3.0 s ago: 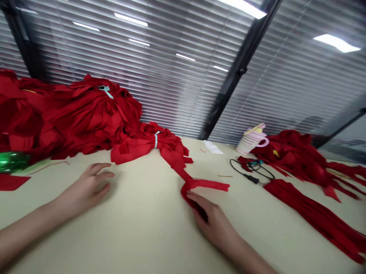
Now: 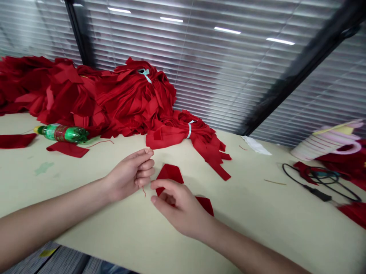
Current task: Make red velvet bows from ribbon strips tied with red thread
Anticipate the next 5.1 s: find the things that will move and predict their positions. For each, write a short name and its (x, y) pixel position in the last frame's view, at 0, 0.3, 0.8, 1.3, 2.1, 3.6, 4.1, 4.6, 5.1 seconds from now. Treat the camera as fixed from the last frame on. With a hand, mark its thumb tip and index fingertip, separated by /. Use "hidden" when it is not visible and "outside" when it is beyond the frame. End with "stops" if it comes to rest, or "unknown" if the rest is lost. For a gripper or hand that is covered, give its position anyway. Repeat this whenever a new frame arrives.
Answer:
red velvet ribbon strip: (170, 175) (170, 175) (170, 175) (170, 175) (170, 175) (162, 200) (163, 204) (163, 196) (163, 184)
red thread: (144, 190) (150, 184) (159, 174) (159, 182) (159, 200) hidden hidden hidden hidden
left hand: (155, 154)/(149, 159) (151, 153)/(149, 154) (150, 152)/(151, 155) (157, 159)/(160, 164) (163, 175)/(156, 183) (157, 178)/(170, 167) (157, 183)/(158, 176) (154, 176)/(155, 176) (145, 156)/(145, 159)
right hand: (153, 198)/(150, 191) (149, 200)/(147, 210) (176, 203)/(172, 213) (174, 209)/(172, 219) (174, 211)/(171, 221) (188, 208)/(186, 209) (193, 206)/(191, 216) (183, 213)/(188, 213) (184, 211)/(188, 212)

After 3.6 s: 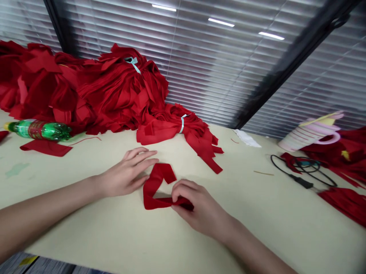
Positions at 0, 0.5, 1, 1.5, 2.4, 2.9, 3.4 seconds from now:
red velvet ribbon strip: (150, 198) (152, 201) (153, 193) (152, 180) (157, 171) (169, 175) (155, 167)
left hand: (147, 174)/(160, 163) (147, 180)/(148, 172) (143, 173)/(145, 172) (134, 152)/(134, 155) (122, 153)/(118, 153) unknown
right hand: (179, 204)/(176, 205) (184, 202)/(181, 212) (173, 209)/(179, 209) (175, 207)/(178, 208) (192, 178)/(193, 182) (202, 165)/(201, 167) (160, 180)/(157, 184)

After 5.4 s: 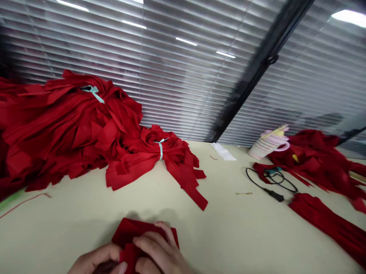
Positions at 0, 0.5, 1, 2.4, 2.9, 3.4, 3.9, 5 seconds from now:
red velvet ribbon strip: (140, 232) (137, 233) (143, 235) (134, 262) (132, 264) (133, 260) outside (128, 221)
right hand: (139, 261)/(138, 265) (139, 273)/(137, 270) outside/(133, 262) outside outside (137, 268)/(139, 268) outside (161, 225)/(168, 212)

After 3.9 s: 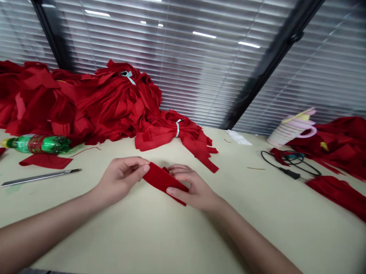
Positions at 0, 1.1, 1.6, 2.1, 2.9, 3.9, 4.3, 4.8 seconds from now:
red velvet ribbon strip: (164, 181) (155, 164) (152, 169) (141, 170) (134, 168) stops
left hand: (150, 167)/(151, 172) (125, 148)/(126, 150) (119, 157)/(121, 160) (116, 159)/(117, 160) (160, 190)/(170, 185) stops
right hand: (167, 189)/(168, 191) (179, 167)/(184, 164) (179, 176)/(181, 169) (174, 181)/(174, 186) (172, 174)/(169, 175) (174, 171)/(170, 175) (171, 176)/(170, 177) (173, 168)/(172, 170)

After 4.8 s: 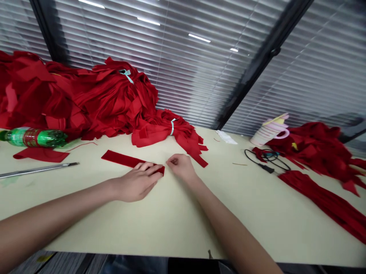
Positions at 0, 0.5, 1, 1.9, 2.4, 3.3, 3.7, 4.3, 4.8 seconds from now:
red velvet ribbon strip: (132, 162) (130, 162) (130, 162) (152, 165) (143, 166) (140, 156) (145, 169) (151, 175) (155, 168)
left hand: (155, 183)/(164, 178) (156, 183)/(164, 177) (155, 183)/(162, 180) (144, 164)/(147, 164) (119, 154)/(114, 156) (144, 150)/(138, 146) (142, 147)/(142, 148) (131, 137)/(127, 136) (130, 139)/(125, 138)
right hand: (168, 163)/(167, 165) (165, 169)/(162, 171) (165, 173)/(161, 172) (162, 165)/(161, 160) (159, 172)/(155, 161) (139, 156)/(143, 153) (145, 155)/(143, 153) (185, 141)/(184, 144) (191, 166)/(192, 167)

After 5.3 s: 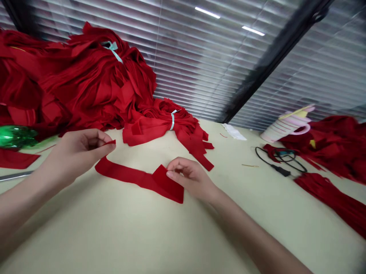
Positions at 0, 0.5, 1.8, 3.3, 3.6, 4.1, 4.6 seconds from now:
red velvet ribbon strip: (142, 179) (141, 179) (146, 180) (154, 182) (150, 182) (124, 174) (122, 173)
left hand: (115, 145)/(111, 146) (122, 156)/(120, 158) (139, 186)/(149, 180) (140, 187)/(144, 187) (138, 183)/(146, 180) (103, 163)/(116, 156) (105, 168)/(118, 164)
right hand: (168, 172)/(168, 174) (168, 182)/(170, 175) (160, 189)/(158, 193) (182, 186)/(181, 189) (183, 185)/(183, 188) (146, 180)/(140, 183) (147, 183)/(143, 187)

